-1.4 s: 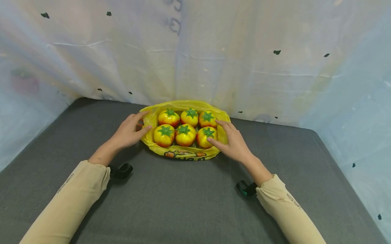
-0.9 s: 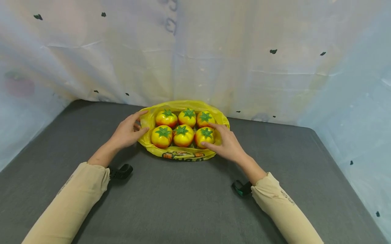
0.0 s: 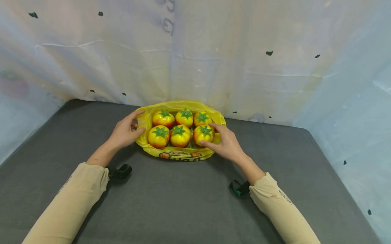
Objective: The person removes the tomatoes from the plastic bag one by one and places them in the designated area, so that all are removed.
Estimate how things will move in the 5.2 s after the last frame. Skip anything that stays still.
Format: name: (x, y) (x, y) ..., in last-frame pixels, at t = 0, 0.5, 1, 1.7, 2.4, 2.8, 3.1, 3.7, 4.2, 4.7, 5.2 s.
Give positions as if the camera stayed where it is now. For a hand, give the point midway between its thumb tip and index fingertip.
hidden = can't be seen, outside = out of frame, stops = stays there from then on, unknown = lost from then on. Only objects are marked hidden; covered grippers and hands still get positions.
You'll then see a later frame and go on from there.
yellow-red tomato: (203, 136) (210, 128) (220, 125) (234, 124) (238, 125) stops
right hand: (202, 133) (210, 127) (218, 124) (234, 122) (238, 122) (239, 122) (240, 121) (236, 116) (220, 113) (205, 116) (201, 118)

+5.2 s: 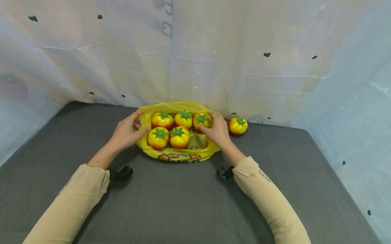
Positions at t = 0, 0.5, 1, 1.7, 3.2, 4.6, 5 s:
yellow-red tomato: (202, 122) (202, 122) (202, 120) (204, 119) (240, 126) (261, 130) (260, 129)
right hand: (200, 119) (200, 121) (200, 120) (202, 120) (240, 127) (261, 130) (261, 129)

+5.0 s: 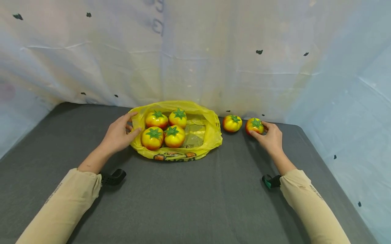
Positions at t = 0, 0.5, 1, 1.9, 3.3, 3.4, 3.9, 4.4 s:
right hand: (255, 127) (255, 126) (253, 125) (248, 119) (206, 119) (204, 120) (192, 124) (180, 130)

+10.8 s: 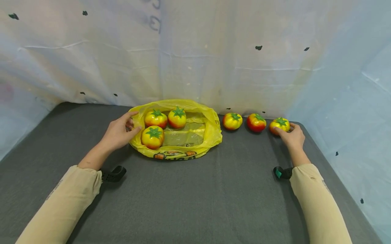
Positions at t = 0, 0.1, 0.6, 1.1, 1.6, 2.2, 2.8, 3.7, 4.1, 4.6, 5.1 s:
right hand: (284, 125) (284, 125) (284, 125) (285, 125) (284, 118) (255, 113) (229, 111) (196, 111) (185, 113) (179, 115) (177, 115)

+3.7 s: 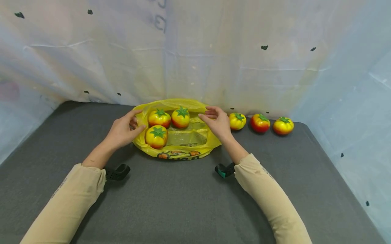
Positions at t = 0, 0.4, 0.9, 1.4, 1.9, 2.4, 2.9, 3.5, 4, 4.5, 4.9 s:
yellow-red tomato: (180, 118) (180, 118) (180, 118) (180, 118) (181, 120) (182, 123) (185, 125) (205, 125) (221, 129) (236, 135) (239, 139)
right hand: (200, 111) (189, 113) (183, 114) (180, 115) (180, 116) (181, 120) (184, 123) (204, 122) (221, 125) (236, 131) (239, 137)

